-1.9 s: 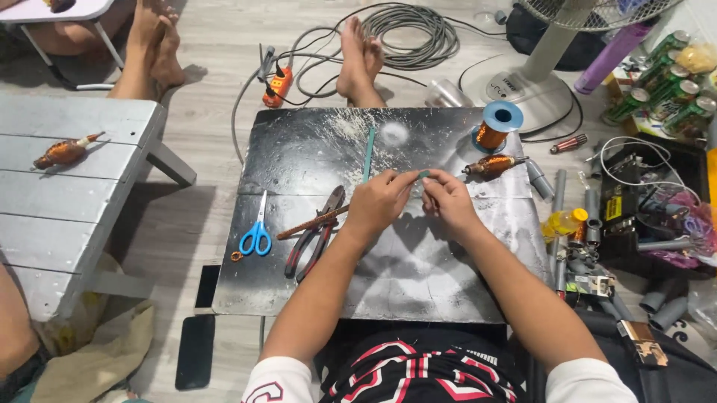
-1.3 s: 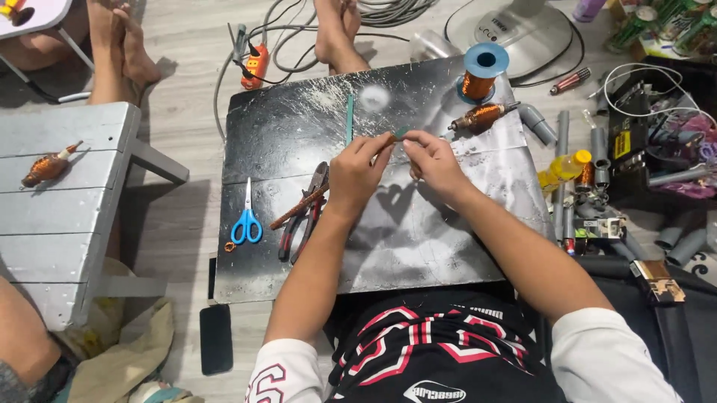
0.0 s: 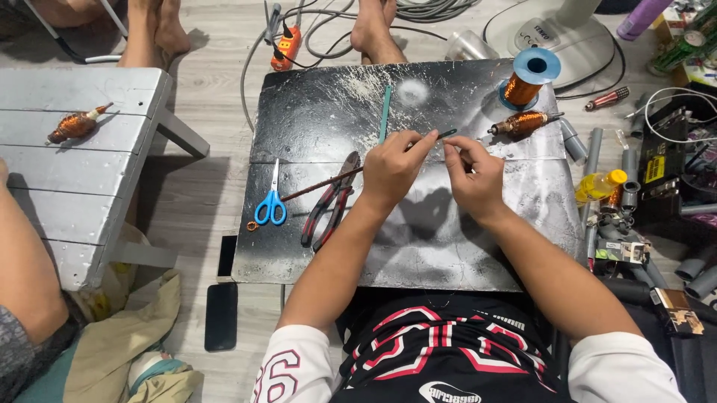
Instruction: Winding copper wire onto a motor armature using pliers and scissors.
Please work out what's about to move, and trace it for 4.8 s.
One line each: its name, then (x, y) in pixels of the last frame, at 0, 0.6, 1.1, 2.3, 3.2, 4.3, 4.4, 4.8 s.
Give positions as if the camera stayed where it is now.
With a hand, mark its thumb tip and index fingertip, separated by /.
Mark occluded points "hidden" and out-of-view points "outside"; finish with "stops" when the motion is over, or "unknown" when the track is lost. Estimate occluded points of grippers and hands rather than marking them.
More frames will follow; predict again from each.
left hand: (426, 139)/(433, 138) (430, 137)/(431, 130) (430, 137)/(431, 128) (430, 147)/(431, 145) (436, 149)/(437, 145) (434, 145)/(436, 137) (433, 145)/(435, 137) (427, 143)/(429, 136)

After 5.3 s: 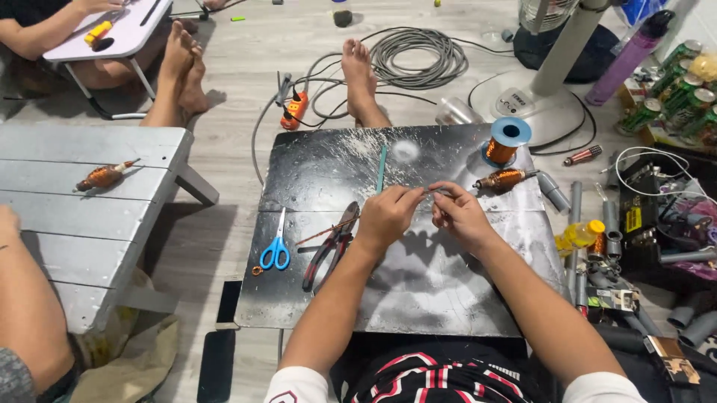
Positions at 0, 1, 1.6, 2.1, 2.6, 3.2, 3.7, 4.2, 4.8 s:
left hand: (422, 195)/(421, 191) (418, 201)/(427, 192) (421, 200)/(434, 192) (425, 202)/(436, 192) (423, 195)/(428, 186) (424, 194)/(427, 185) (425, 195)/(427, 188) (425, 202)/(414, 199) (432, 204)/(426, 195)

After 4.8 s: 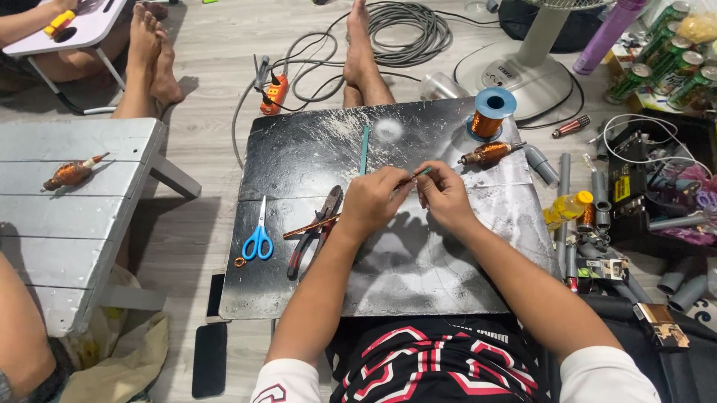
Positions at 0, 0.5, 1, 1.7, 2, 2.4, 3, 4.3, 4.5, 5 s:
teal strip wrapped in copper wire: (342, 215) (341, 212) (341, 211) (340, 211) (341, 210) (340, 211) (340, 210) (341, 209) (342, 205) (348, 193)
left hand: (415, 185)/(409, 176) (411, 183)/(410, 172) (407, 178)/(406, 168) (403, 177)/(410, 169) (398, 180)/(408, 171) (395, 181)/(409, 170) (396, 181)/(406, 171) (405, 179)/(403, 174) (413, 184)/(405, 172) (410, 175)/(404, 169)
right hand: (421, 173)/(416, 172) (419, 172)/(413, 166) (421, 173)/(414, 159) (422, 175)/(415, 157) (419, 177)/(413, 159) (417, 179)/(412, 161) (422, 178)/(419, 156) (422, 180)/(418, 168) stops

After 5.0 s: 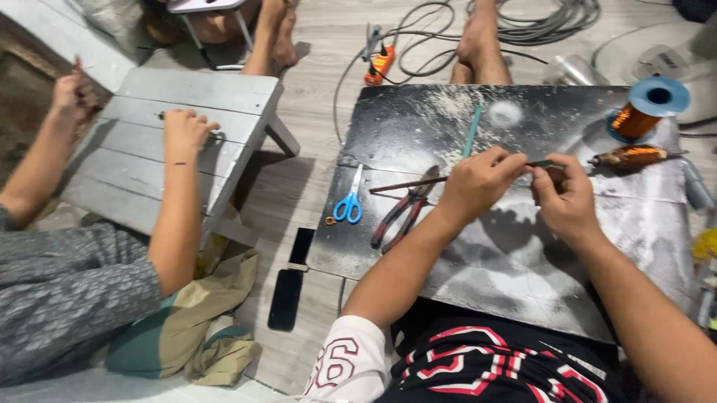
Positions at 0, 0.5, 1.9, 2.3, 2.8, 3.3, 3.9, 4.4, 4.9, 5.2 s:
teal strip wrapped in copper wire: (448, 178) (447, 181) (438, 189) (437, 195) (437, 194) (438, 198) (510, 166) (542, 153) (598, 150) (616, 146)
left hand: (528, 169)/(521, 162) (527, 171)/(522, 162) (525, 169)/(526, 162) (525, 174)/(527, 161) (526, 173)/(523, 164) (526, 171)/(524, 166) (512, 156)/(515, 151) (472, 141)/(471, 137) (450, 156)/(453, 159) (507, 176)/(509, 166)
right hand: (538, 172)/(541, 163) (540, 168)/(539, 161) (535, 167)/(535, 153) (535, 172)/(530, 152) (536, 174)/(528, 151) (536, 170)/(530, 165) (582, 151)/(576, 146) (646, 138)/(640, 132) outside/(716, 127) (715, 126)/(705, 129)

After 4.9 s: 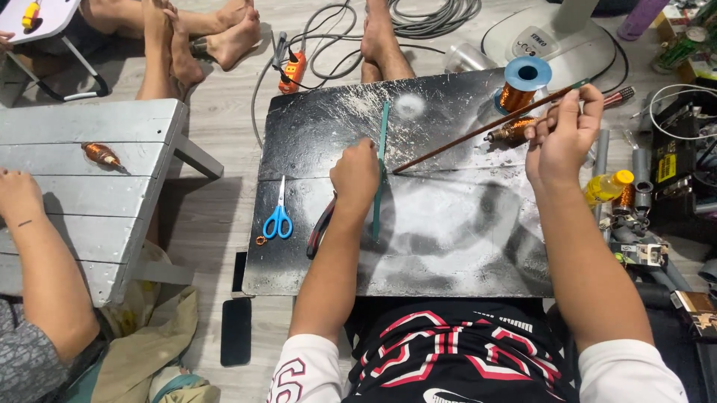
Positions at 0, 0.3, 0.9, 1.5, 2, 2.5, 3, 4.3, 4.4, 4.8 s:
teal strip wrapped in copper wire: (490, 127) (502, 121) (480, 135) (472, 145) (480, 154) (475, 162) (440, 212) (417, 227) (415, 227) (419, 221)
left hand: (368, 152)/(372, 155) (421, 163)/(423, 153) (400, 144)/(402, 145) (401, 143)/(403, 144) (398, 144)/(401, 138) (394, 149)/(399, 134) (426, 158)/(425, 151) (447, 179)/(439, 180) stops
right hand: (573, 93)/(571, 94) (569, 93)/(563, 97) (557, 94)/(552, 97) (549, 96)/(548, 97) (555, 97)/(556, 98) (547, 102)/(547, 104) (476, 131)/(475, 131) (456, 146)/(452, 144) (458, 147)/(452, 143) (457, 147)/(445, 137)

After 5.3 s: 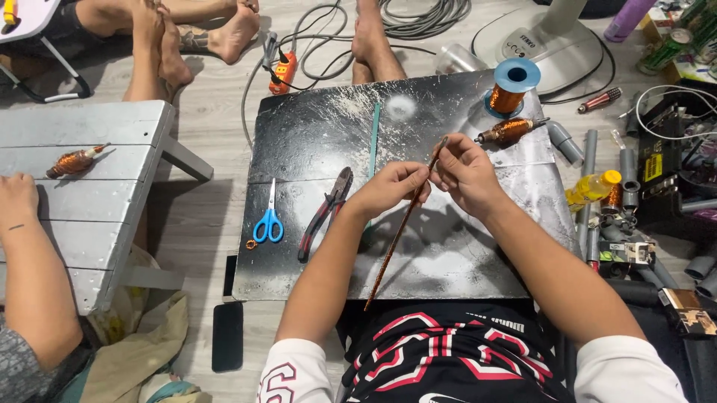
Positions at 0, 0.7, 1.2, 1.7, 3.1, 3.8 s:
teal strip wrapped in copper wire: (403, 222) (392, 216) (398, 209) (400, 208) (391, 211) (395, 212)
left hand: (431, 169)/(438, 184) (424, 171)/(437, 164) (424, 167)/(441, 163) (431, 166)/(440, 164) (435, 176)/(434, 163) (434, 173)/(431, 156)
right hand: (443, 148)/(441, 146) (444, 146)/(435, 140) (449, 143)/(441, 139) (450, 141)/(445, 144) (440, 149)/(435, 139) (459, 138)/(459, 128)

